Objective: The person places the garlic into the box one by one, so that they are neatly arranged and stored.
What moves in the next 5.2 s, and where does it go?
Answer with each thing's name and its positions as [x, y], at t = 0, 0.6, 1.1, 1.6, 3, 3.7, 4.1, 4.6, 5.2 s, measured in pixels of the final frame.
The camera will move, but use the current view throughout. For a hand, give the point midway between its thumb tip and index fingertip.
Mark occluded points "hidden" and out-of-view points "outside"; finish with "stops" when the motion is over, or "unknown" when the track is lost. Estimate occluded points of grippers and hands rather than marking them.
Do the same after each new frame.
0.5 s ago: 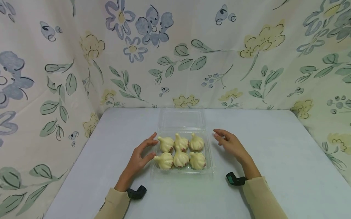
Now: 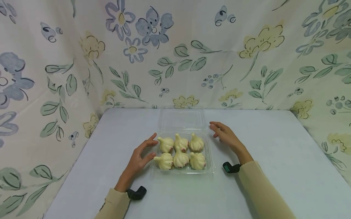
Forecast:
right hand: [210, 125] [204, 119] [204, 118] [204, 115] [208, 118] [211, 130] [213, 137] [212, 140] [212, 142]

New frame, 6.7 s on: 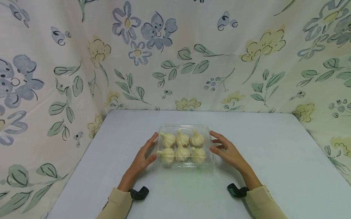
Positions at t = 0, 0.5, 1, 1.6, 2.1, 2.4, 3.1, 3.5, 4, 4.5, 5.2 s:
clear plastic clamshell box of garlic: [183, 147] [184, 144] [183, 143] [183, 139] [182, 136] [182, 135] [182, 133] [182, 133] [182, 131] [182, 134] [183, 135]

